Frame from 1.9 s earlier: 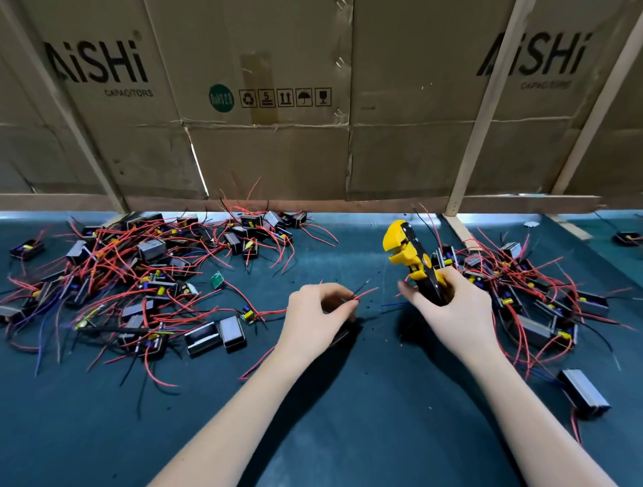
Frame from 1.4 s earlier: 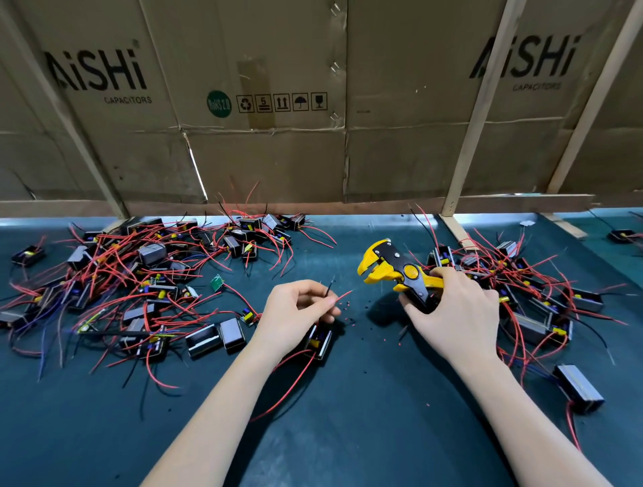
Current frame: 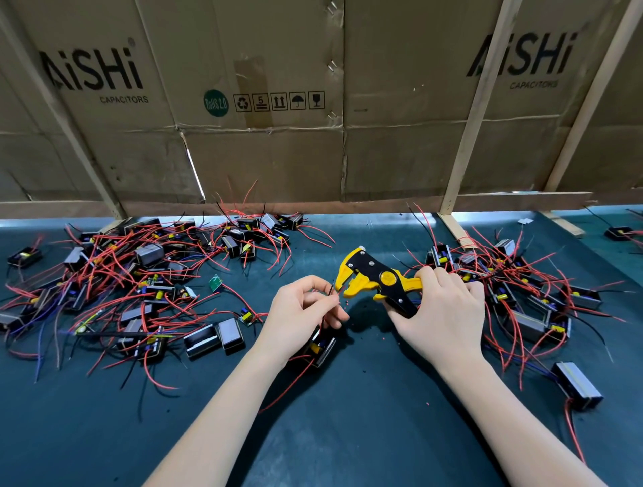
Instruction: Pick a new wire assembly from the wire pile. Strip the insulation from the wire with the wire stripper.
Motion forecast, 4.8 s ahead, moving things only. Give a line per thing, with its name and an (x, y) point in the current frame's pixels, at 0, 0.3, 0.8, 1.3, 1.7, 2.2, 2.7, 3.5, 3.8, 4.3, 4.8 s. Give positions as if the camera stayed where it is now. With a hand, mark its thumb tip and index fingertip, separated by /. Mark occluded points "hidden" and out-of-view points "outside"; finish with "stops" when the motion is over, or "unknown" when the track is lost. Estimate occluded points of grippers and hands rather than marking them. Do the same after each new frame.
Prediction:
yellow and black wire stripper: (380, 278) (379, 280) (379, 279) (380, 279) (383, 279) (405, 270) (391, 275) (380, 284) (376, 284) stops
black module with red wires: (320, 348) (320, 350) (320, 351) (320, 352) (324, 352) (294, 350) (294, 359) (303, 354) stops
left hand: (332, 298)/(334, 303) (332, 300)/(333, 305) (330, 301)/(334, 305) (333, 302)/(336, 307) (335, 303)/(338, 307) (333, 298)/(329, 308) (329, 309)/(337, 312) (335, 308)/(342, 321) (338, 305)/(344, 319) (339, 310)/(343, 325) (338, 310)/(342, 326)
right hand: (388, 305)/(425, 292) (386, 306)/(423, 298) (388, 303)/(421, 296) (393, 302)/(421, 294) (390, 314)/(425, 313) (401, 295)/(439, 302) (392, 298)/(428, 293) (389, 311)/(422, 294) (387, 311)/(419, 294) (385, 311)/(417, 298) (383, 319)/(416, 311)

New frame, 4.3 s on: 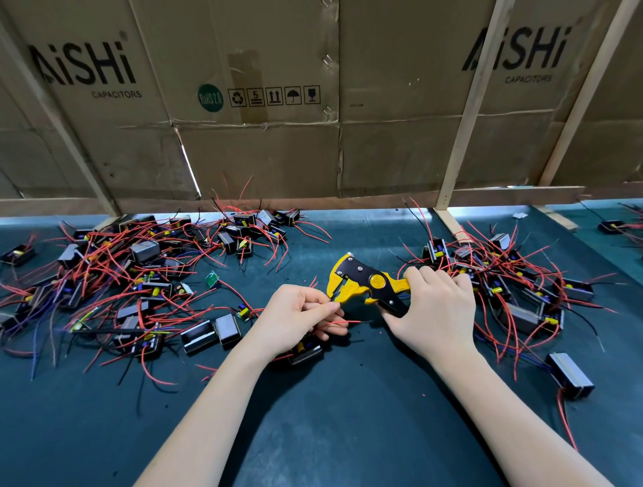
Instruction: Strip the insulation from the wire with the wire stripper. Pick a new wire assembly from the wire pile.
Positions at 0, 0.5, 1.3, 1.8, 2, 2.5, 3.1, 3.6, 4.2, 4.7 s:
yellow and black wire stripper: (370, 281) (369, 282) (370, 280) (402, 265) (406, 259) (547, 234) (414, 256) (427, 254) (433, 252) (416, 259)
black module with red wires: (304, 350) (304, 350) (298, 345) (281, 353) (290, 352) (453, 256) hidden hidden hidden hidden
black module with red wires: hidden hidden hidden hidden hidden hidden hidden (153, 251) (274, 220) (295, 288)
left hand: (335, 304)/(339, 319) (335, 304)/(338, 320) (333, 298)/(339, 315) (320, 308)/(328, 323) (323, 307)/(329, 317) (442, 237)/(439, 199) (164, 263)/(162, 257) (178, 271)/(163, 260) (262, 221)/(284, 213) (302, 277)/(313, 268)
right hand: (380, 305)/(412, 292) (379, 313)/(411, 305) (376, 298)/(404, 303) (396, 285)/(433, 301) (399, 275)/(434, 285) (510, 243)/(517, 261) (392, 279)/(391, 288) (401, 275)/(396, 288) (403, 282)/(395, 278) (394, 287)/(398, 298)

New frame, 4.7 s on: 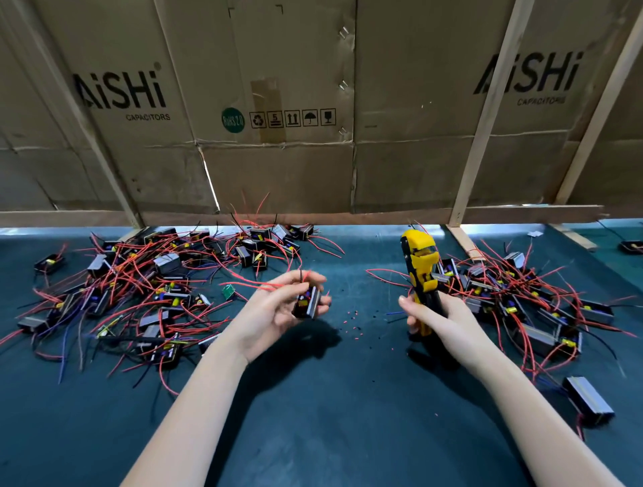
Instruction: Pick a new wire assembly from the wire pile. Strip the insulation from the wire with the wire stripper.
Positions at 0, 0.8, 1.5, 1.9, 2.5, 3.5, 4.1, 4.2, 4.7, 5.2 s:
yellow and black wire stripper: (424, 276) (391, 290) (386, 289) (386, 288) (383, 293) (383, 294) (383, 296) (383, 296) (375, 301) (356, 287)
black module with red wires: (306, 301) (328, 324) (336, 320) (339, 324) (338, 329) (336, 328) (336, 331) (335, 330) (333, 336) (317, 325)
left hand: (313, 291)/(324, 282) (336, 302)/(339, 310) (337, 297)/(342, 304) (338, 300)/(343, 305) (339, 301)/(345, 308) (339, 310)/(344, 320) (341, 308)/(345, 320) (339, 307)/(344, 319) (348, 301)/(349, 322) (330, 289)/(333, 306)
right hand: (402, 303)/(407, 314) (393, 317)/(430, 307) (391, 319)/(426, 313) (391, 319)/(429, 317) (383, 317)/(421, 323) (384, 319)/(419, 311) (387, 331)/(421, 327) (386, 330)/(419, 326) (377, 331)/(412, 318) (380, 329)/(404, 282)

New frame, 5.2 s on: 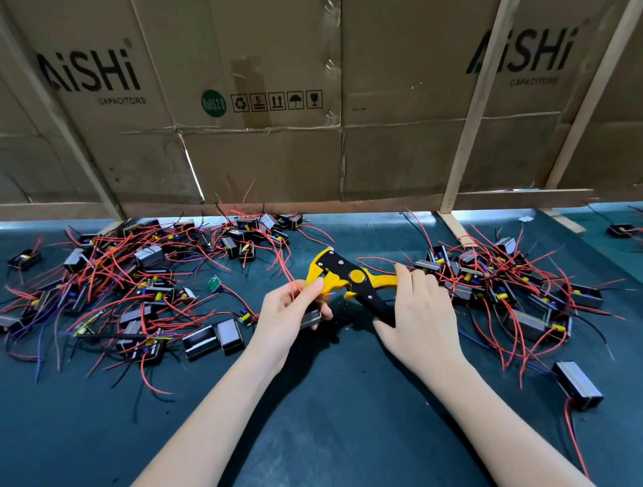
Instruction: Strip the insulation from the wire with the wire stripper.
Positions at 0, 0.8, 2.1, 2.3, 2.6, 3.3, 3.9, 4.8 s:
yellow and black wire stripper: (351, 277) (373, 272) (366, 275) (365, 275) (368, 278) (432, 240) (390, 257) (412, 246)
black module with red wires: (310, 317) (319, 315) (316, 317) (315, 317) (316, 322) (413, 301) hidden hidden
black module with red wires: (247, 251) (247, 251) (247, 251) (247, 251) (247, 251) (247, 251) (247, 251) (250, 230)
left hand: (323, 280)/(326, 298) (324, 290)/(330, 301) (322, 295)/(325, 304) (321, 294)/(325, 304) (323, 297)/(325, 308) (415, 285)/(415, 282) (240, 237)/(234, 242) (250, 220)/(256, 214)
right hand: (375, 319)/(400, 271) (386, 309)/(419, 280) (392, 305)/(420, 293) (390, 311)/(419, 298) (389, 317)/(421, 313) (425, 270)/(465, 253) (386, 289)/(410, 263) (397, 279)/(418, 263)

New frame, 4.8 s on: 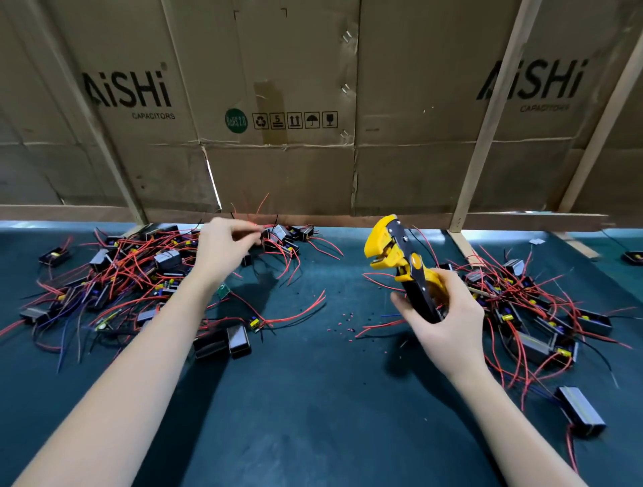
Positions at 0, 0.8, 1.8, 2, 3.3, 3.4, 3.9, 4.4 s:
yellow and black wire stripper: (410, 265) (397, 271) (367, 296) (369, 294) (396, 278) (398, 277) (394, 281) (395, 283)
black module with red wires: (255, 244) (303, 362) (304, 340) (305, 342) (301, 347) (297, 345) (294, 362) (290, 364)
left hand: (256, 234)/(262, 228) (332, 339)/(335, 351) (320, 314)/(320, 321) (323, 313)/(324, 321) (325, 319)/(327, 320) (323, 313)/(326, 321) (335, 309)/(333, 316) (325, 359)/(319, 350)
right hand: (394, 296)/(415, 282) (385, 305)/(406, 290) (384, 323)/(414, 300) (386, 324)/(417, 301) (404, 306)/(444, 297) (406, 303)/(447, 294) (402, 311)/(441, 300) (402, 313)/(440, 300)

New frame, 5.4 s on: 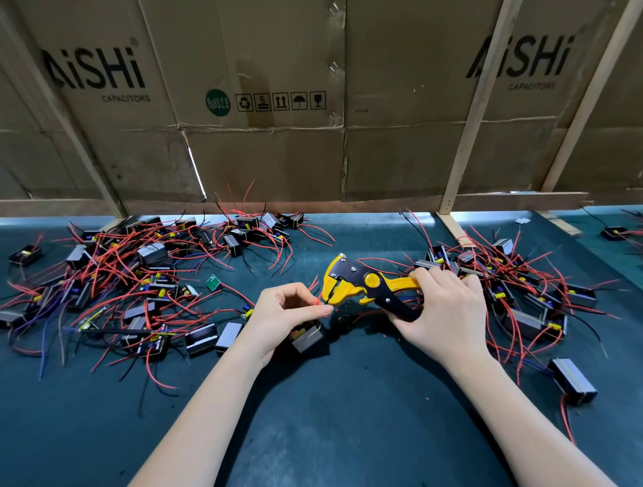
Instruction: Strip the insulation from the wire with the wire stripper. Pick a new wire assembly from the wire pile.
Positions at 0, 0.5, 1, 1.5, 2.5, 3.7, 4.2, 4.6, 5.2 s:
yellow and black wire stripper: (366, 282) (365, 280) (365, 281) (365, 284) (403, 257) (424, 244) (444, 237) (374, 261) (403, 250)
black module with red wires: (305, 336) (304, 337) (304, 338) (304, 340) (308, 341) (341, 317) (396, 284) hidden hidden
black module with red wires: hidden hidden hidden hidden hidden hidden hidden (246, 234) (255, 191)
left hand: (333, 312)/(318, 312) (333, 312)/(316, 311) (332, 312)/(315, 312) (332, 314)/(315, 314) (334, 311)/(335, 307) (353, 276)/(360, 288) (312, 218)/(308, 204) (239, 242)/(245, 219) (258, 196)/(247, 181)
right hand: (388, 308)/(416, 289) (390, 307)/(417, 288) (387, 306)/(417, 289) (388, 311)/(418, 299) (405, 285)/(439, 279) (420, 272)/(453, 265) (421, 264)/(451, 257) (379, 295)/(403, 274) (402, 283)/(426, 269)

